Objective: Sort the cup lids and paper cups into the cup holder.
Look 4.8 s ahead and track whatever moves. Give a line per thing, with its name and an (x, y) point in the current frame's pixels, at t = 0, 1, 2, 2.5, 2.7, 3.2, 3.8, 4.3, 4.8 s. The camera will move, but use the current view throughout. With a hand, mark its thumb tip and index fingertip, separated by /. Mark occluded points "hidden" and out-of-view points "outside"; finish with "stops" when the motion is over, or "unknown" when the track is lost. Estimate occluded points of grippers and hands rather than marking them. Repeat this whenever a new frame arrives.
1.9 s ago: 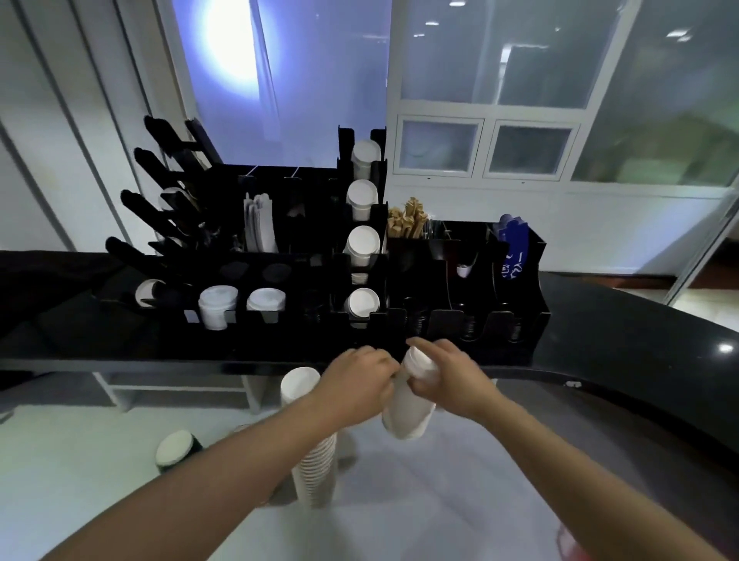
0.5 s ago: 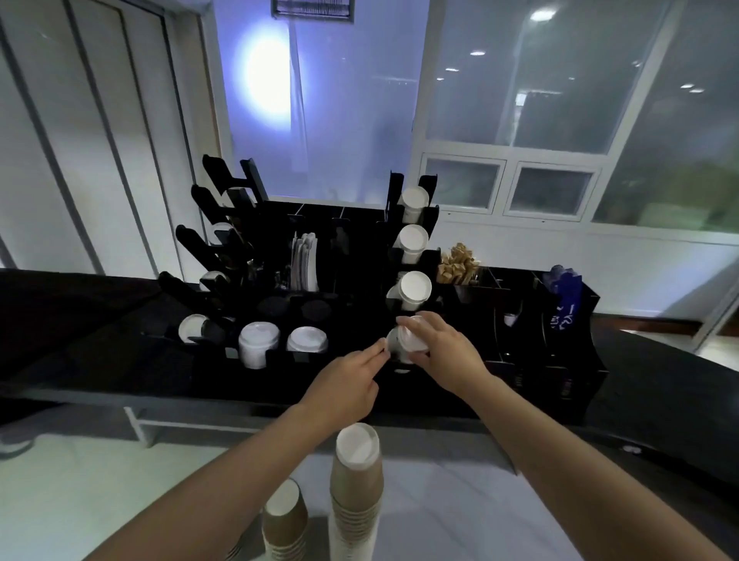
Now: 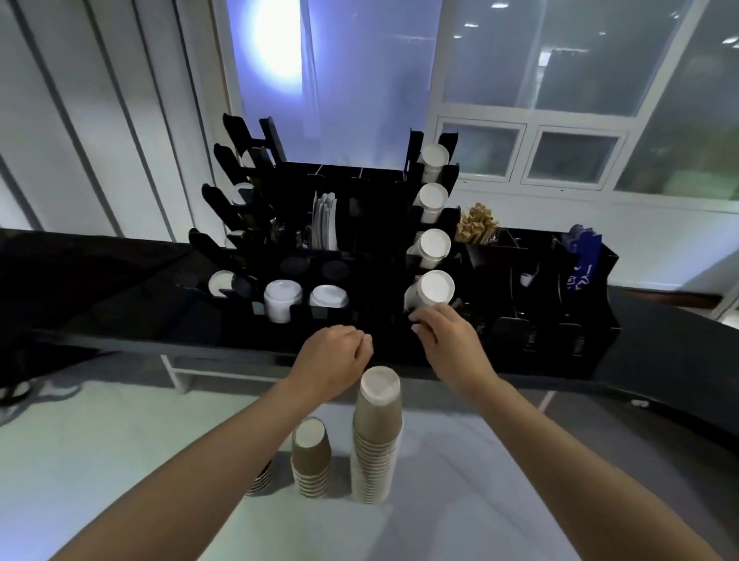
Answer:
medium stack of tan paper cups: (378, 412) (399, 377) (384, 358) (445, 379) (453, 388) (388, 324) (242, 182) (214, 72) (234, 113)
tall stack of tan paper cups: (372, 474) (354, 499) (334, 522) (380, 469) (382, 470) (383, 488) hidden hidden hidden
left hand: (364, 336)/(350, 357) (378, 508)/(356, 441) (366, 509)/(349, 468) (394, 485)/(376, 444) (384, 484)/(373, 448) (390, 405)/(361, 338) (258, 234)/(248, 204) (182, 155)/(201, 149) (205, 171)/(221, 141)
right hand: (416, 326)/(412, 318) (391, 380)/(400, 366) (368, 372)/(399, 348) (423, 414)/(460, 368) (431, 423)/(467, 377) (367, 358)/(401, 312) (217, 159)/(262, 136) (195, 55)/(242, 36) (220, 109)/(250, 88)

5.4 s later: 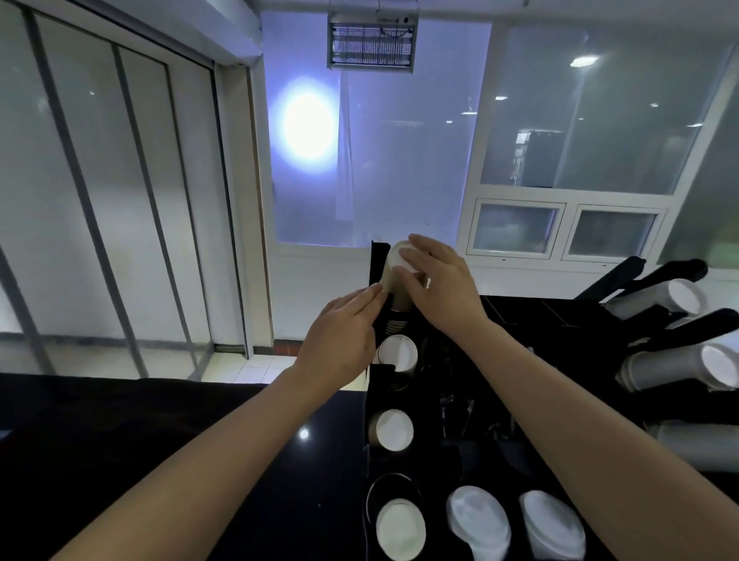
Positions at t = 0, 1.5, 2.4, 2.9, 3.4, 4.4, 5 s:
tall stack of tan paper cups: hidden outside outside (517, 362) (411, 333) (404, 329) (404, 329)
left hand: (358, 327)/(381, 291) outside outside (377, 433)/(383, 395) (359, 403)/(373, 351) (394, 486)/(405, 453) outside
right hand: (401, 269)/(405, 250) outside outside (542, 343)/(555, 239) (411, 320)/(410, 259) (487, 387)/(505, 400) outside

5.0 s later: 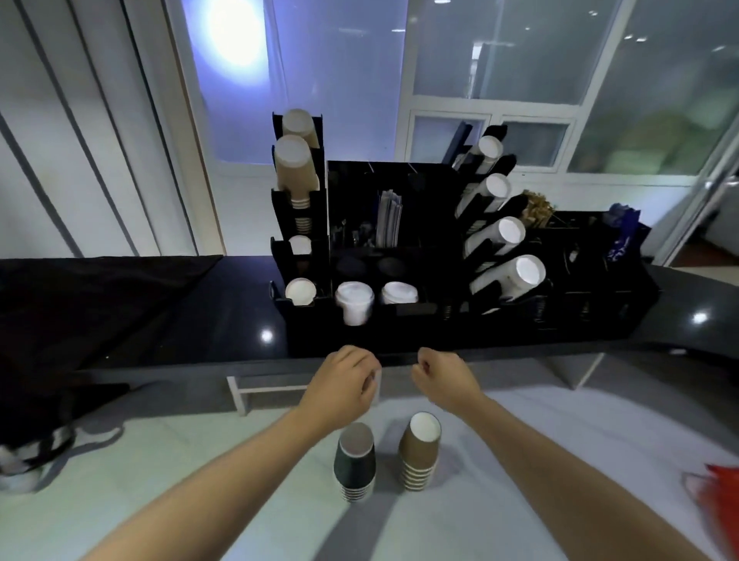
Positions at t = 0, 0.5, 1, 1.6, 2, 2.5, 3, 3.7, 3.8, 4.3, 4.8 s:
tall stack of tan paper cups: (297, 174) (297, 174) (297, 174) (297, 174) (297, 174) (297, 174) (297, 174) (297, 168) (297, 164) (303, 164) (303, 160)
short stack of brown paper cups: (419, 451) (416, 458) (389, 318) (301, 189) (291, 212) (293, 228) stops
left hand: (369, 377)/(375, 368) (366, 446)/(373, 421) (342, 318)/(340, 319) (264, 246)/(248, 265) (267, 254)/(277, 231) (263, 259)/(273, 235) (264, 244)/(269, 224) (276, 176)/(273, 165) (284, 180)/(280, 163) (317, 181)/(299, 153) (318, 175)/(297, 145)
right hand: (419, 365)/(430, 375) (419, 448)/(408, 413) (383, 296)/(377, 253) (302, 178)/(304, 130) (286, 211)/(285, 174) (294, 246)/(288, 210) (295, 197)/(293, 196) (281, 145)/(303, 123) (279, 130)/(304, 113) (284, 114)/(316, 103) (284, 117)/(310, 105)

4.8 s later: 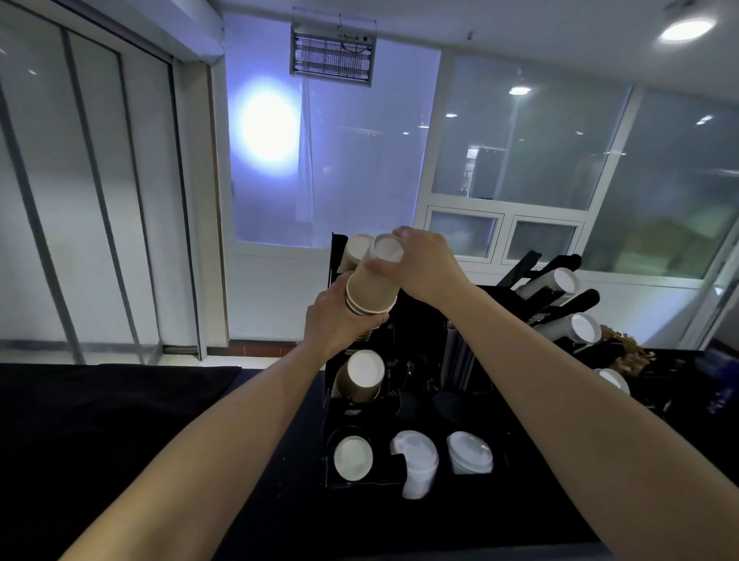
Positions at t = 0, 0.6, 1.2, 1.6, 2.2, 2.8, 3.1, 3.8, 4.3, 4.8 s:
tall stack of tan paper cups: (369, 291) (375, 293) (366, 293) (368, 298) (367, 295) (366, 297) (372, 301) (368, 301) (377, 285) (442, 266)
single tan paper cup: hidden hidden hidden hidden hidden hidden hidden hidden (388, 246) (480, 196)
left hand: (391, 315)/(364, 275) (393, 315)/(367, 280) (389, 316)/(363, 274) (392, 319)/(369, 276) (390, 316)/(372, 271) (395, 309)/(372, 267) (395, 319)/(374, 273) (391, 318)/(370, 276) (407, 294)/(377, 252) (495, 269)/(445, 206)
right hand: (365, 257)/(391, 240) (376, 265)/(394, 248) (357, 257)/(386, 237) (361, 251)/(397, 237) (356, 266)/(388, 245) (374, 271)/(382, 251) (391, 226)/(379, 255) (412, 206)/(408, 230) (367, 254)/(398, 212) (485, 162)/(510, 131)

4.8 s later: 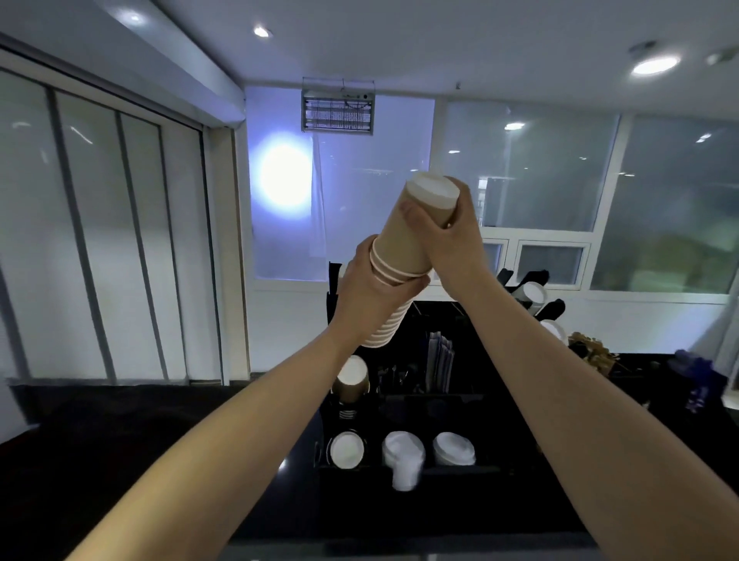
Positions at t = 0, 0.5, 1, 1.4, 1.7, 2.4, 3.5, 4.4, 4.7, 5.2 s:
tall stack of tan paper cups: (395, 278) (459, 511) (445, 519) (403, 343) (363, 277) (349, 309) (357, 321) stops
single tan paper cup: (413, 226) (494, 422) (501, 392) (526, 265) (482, 269) (393, 257) (351, 273) stops
left hand: (429, 277)/(392, 234) (518, 486)/(476, 449) (492, 497)/(461, 458) (438, 336)/(406, 299) (386, 287)/(356, 242) (361, 336)/(344, 292) (347, 346)/(336, 325) (334, 343)/(333, 325) (327, 358)/(330, 345) outside
right hand: (404, 203)/(428, 181) (486, 387)/(486, 378) (506, 358)/(500, 357) (546, 222)/(546, 228) (491, 231)/(502, 231) (394, 249)/(420, 235) (347, 319)/(360, 283) (353, 306)/(361, 278) (388, 346)/(390, 332) outside

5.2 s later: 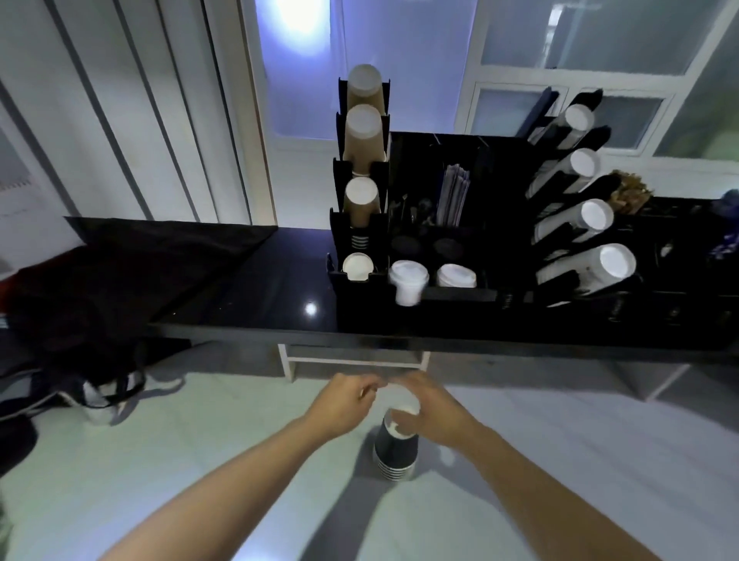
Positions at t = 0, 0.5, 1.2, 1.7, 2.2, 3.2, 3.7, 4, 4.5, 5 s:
stack of black paper cups: (396, 445) (393, 414) (357, 228) (355, 257) (354, 258) (354, 258) (354, 258) (354, 258) hidden hidden
left hand: (371, 385)/(384, 381) (349, 364)/(361, 363) (310, 262)/(323, 255) (320, 277)/(331, 245) (315, 250)/(329, 234) (345, 156)/(355, 125) (486, 211)/(491, 205) (622, 294)/(626, 292) outside outside
right hand: (387, 411)/(387, 378) (389, 408)/(382, 360) (358, 224)/(355, 164) (359, 268)/(355, 232) (350, 232)/(352, 212) (364, 100)/(366, 91) (517, 200)/(511, 205) (708, 319)/(692, 312) outside outside

